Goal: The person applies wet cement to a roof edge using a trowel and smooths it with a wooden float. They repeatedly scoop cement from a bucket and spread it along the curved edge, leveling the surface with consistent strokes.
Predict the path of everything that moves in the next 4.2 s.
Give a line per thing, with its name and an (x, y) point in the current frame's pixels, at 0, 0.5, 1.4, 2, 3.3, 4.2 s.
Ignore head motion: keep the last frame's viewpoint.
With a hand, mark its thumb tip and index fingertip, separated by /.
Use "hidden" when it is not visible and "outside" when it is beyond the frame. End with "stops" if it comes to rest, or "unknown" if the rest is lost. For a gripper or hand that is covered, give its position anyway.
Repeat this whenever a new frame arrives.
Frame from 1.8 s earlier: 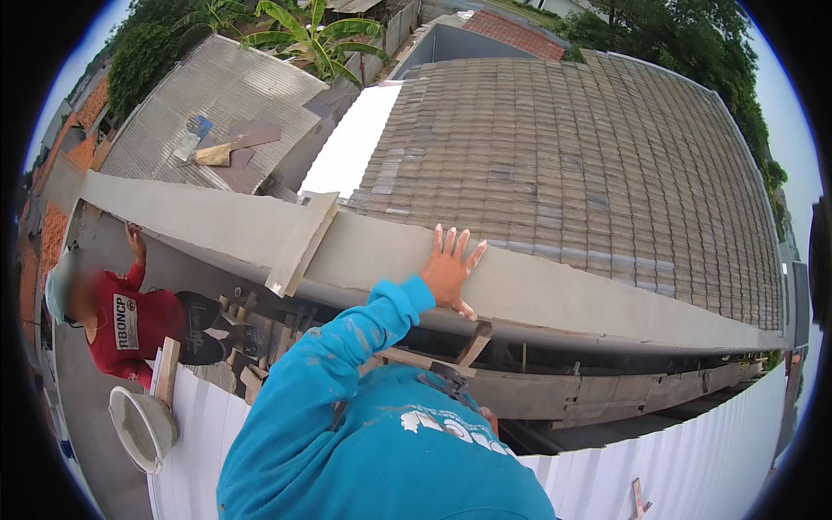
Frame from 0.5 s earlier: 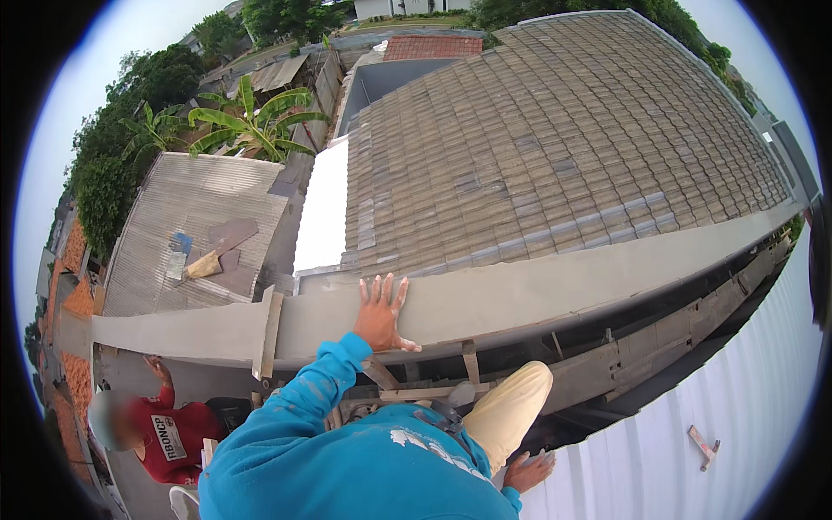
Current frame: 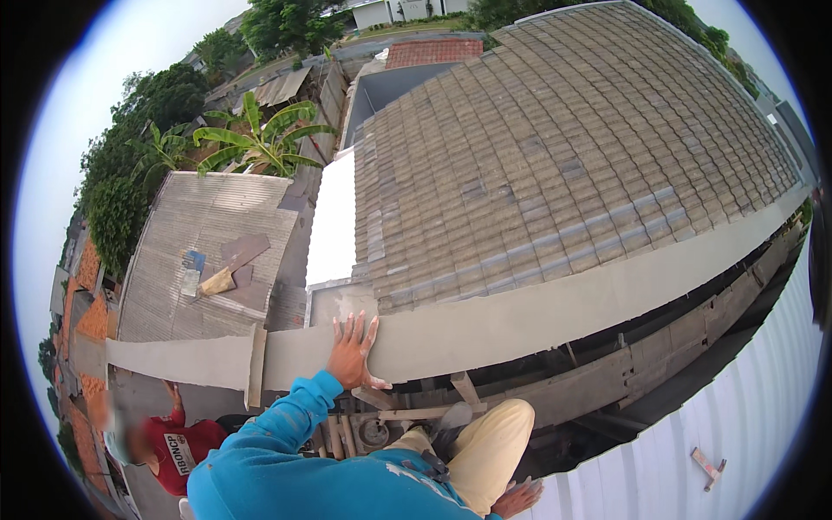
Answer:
wooden float: (256, 367) (256, 367) (256, 364) (229, 372) (642, 321) (435, 340)
right hand: (514, 480)/(531, 477) (522, 478)/(539, 473) (545, 461)/(559, 458) (543, 462)/(559, 455) (643, 314)/(647, 316) (439, 353)/(457, 336)

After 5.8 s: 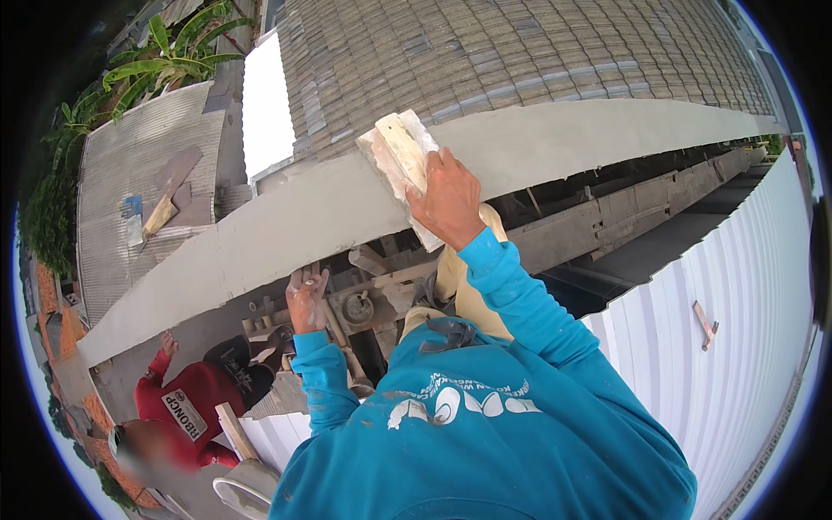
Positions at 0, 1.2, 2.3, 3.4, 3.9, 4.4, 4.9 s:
wooden float: (408, 172) (279, 297) (643, 224) (611, 266) (628, 268) (641, 235) (647, 216)
brown cement bucket: (358, 308) (358, 308) (358, 308) (358, 308) (358, 308) (358, 308) (255, 345)
left hand: (310, 283)/(303, 262) (329, 305)/(310, 281) (349, 357)/(352, 349) (330, 327)/(338, 318) (339, 333)/(343, 325) (321, 353)/(323, 349) (230, 347)/(230, 344)
right hand: (410, 192)/(428, 170) (293, 294)/(296, 265) (640, 237)/(649, 218) (623, 269)/(609, 261) (631, 275)/(632, 259) (625, 247)/(647, 230) (655, 226)/(661, 211)

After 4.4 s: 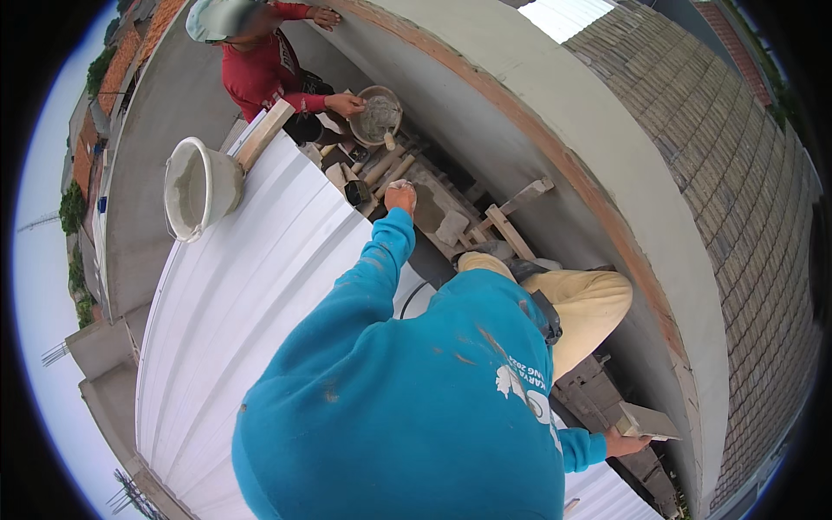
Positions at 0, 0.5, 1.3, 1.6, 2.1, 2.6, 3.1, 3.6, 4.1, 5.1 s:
wooden float: (647, 422) (665, 419) (658, 477) (693, 458) (781, 403) hidden (797, 346) (780, 350) (769, 325) (755, 315)
brown cement bucket: (376, 116) (390, 108) (356, 154) (299, 201) (243, 259) (250, 248) (255, 243) (250, 250) stops
wooden-handled metal trowel: (389, 135) (389, 135) (389, 135) (389, 135) (389, 135) (389, 135) (389, 135) (228, 273) (213, 275) (232, 257)
left hand: (405, 182)/(408, 182) (377, 82)/(371, 81) (222, 101)/(242, 112) (179, 177)/(197, 186) (163, 260)/(180, 266) (168, 254)/(181, 251) (197, 221)/(208, 215) (210, 277)/(193, 280) (199, 300)/(184, 308) (217, 270)/(216, 292)
right hand: (636, 415)/(651, 426) (664, 429)/(669, 428) (671, 484)/(673, 479) (704, 464)/(709, 459) (774, 404)/(785, 409) unknown

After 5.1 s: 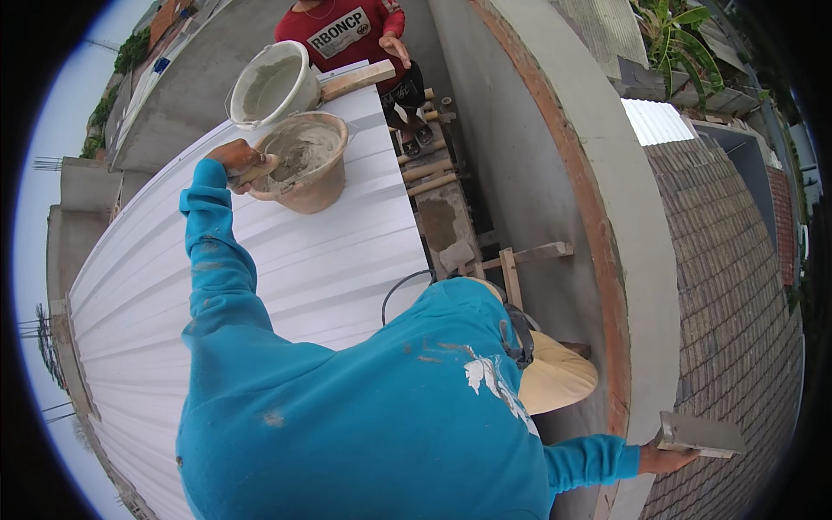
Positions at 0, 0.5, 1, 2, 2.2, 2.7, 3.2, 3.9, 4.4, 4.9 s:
wooden float: (699, 435) (709, 425) (706, 430) (715, 458) (719, 459) (731, 445) (723, 451) (721, 439) (701, 448) (685, 437)
wooden-handled metal trowel: (273, 162) (272, 171) (291, 157) (325, 167) (321, 164) (323, 143) (323, 141) (314, 137) (315, 148) (413, 121)
left hand: (268, 157)/(253, 176) (258, 161)/(262, 177) (288, 144)/(301, 150) (323, 154)/(325, 158) (316, 154)/(319, 157) (341, 127)/(342, 130) (326, 126)/(330, 127) (352, 123)/(353, 126) (351, 145)/(352, 146) (455, 168)/(461, 148)
right hand: (679, 421)/(699, 446) (693, 412)/(708, 431) (691, 416)/(707, 436) (706, 465)/(714, 465) (711, 464)/(718, 463) (722, 455)/(728, 453) (715, 457)/(722, 459) (713, 438)/(719, 446) (691, 451)/(699, 458) (671, 432)/(687, 438)

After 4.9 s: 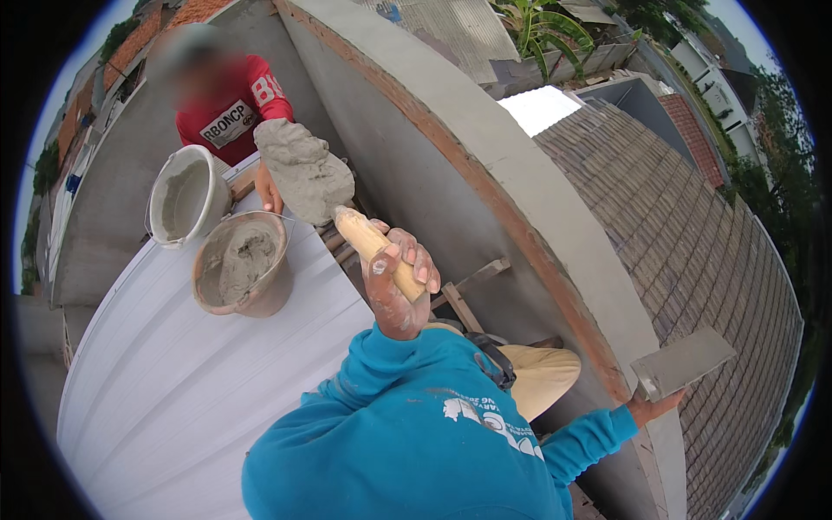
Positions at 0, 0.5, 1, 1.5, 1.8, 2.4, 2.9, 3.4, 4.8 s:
wooden float: (682, 364) (610, 228) (608, 245) (639, 264) (631, 271) (625, 261) (657, 316) (643, 420) (649, 384)
wooden-handled metal trowel: (338, 213) (547, 202) (550, 236) (523, 222) (539, 204) (547, 237) (509, 194) (476, 130) (426, 140)
left hand: (391, 246)/(387, 224) (536, 270)/(537, 237) (507, 263)/(526, 234) (476, 245)/(494, 219) (499, 254)/(511, 245) (503, 228)/(500, 262) (488, 218)/(478, 224) (484, 175)/(475, 165) (456, 156)/(434, 152)
right hand: (667, 367)/(685, 364) (623, 247)/(616, 224) (599, 255)/(596, 232) (617, 266)/(636, 256) (622, 266)/(640, 255) (611, 251)/(633, 247) (644, 304)/(664, 304) (651, 417)/(659, 411) (652, 386)/(664, 384)

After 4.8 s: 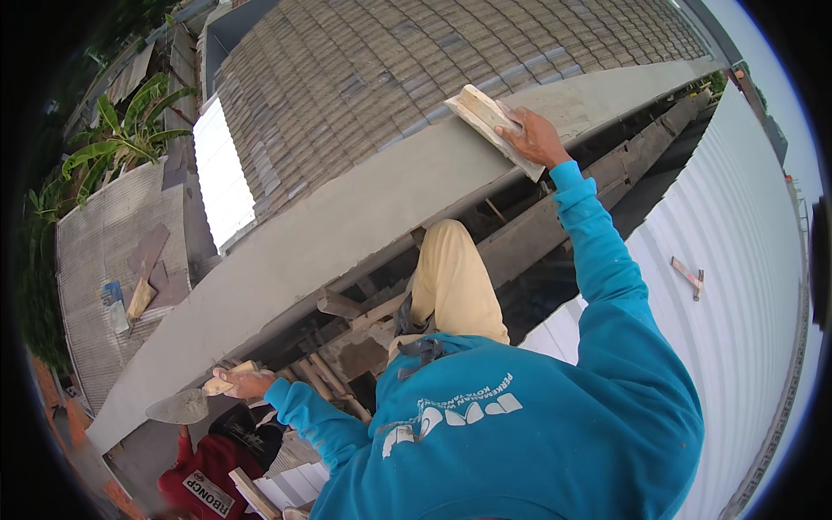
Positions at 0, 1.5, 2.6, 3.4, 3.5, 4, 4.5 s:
wooden float: (495, 130) (606, 127) (547, 115) (390, 184) (372, 193) (255, 287) (308, 231)
left hand: (212, 371)/(215, 376) (211, 370)/(212, 370) (215, 371)/(217, 370) (225, 368)/(225, 369) stops
right hand: (498, 129)/(501, 105) (610, 117)/(608, 118) (547, 110)/(551, 102) (387, 183)/(398, 160) (368, 194)/(380, 167) (256, 287)/(252, 248) (300, 245)/(300, 200)

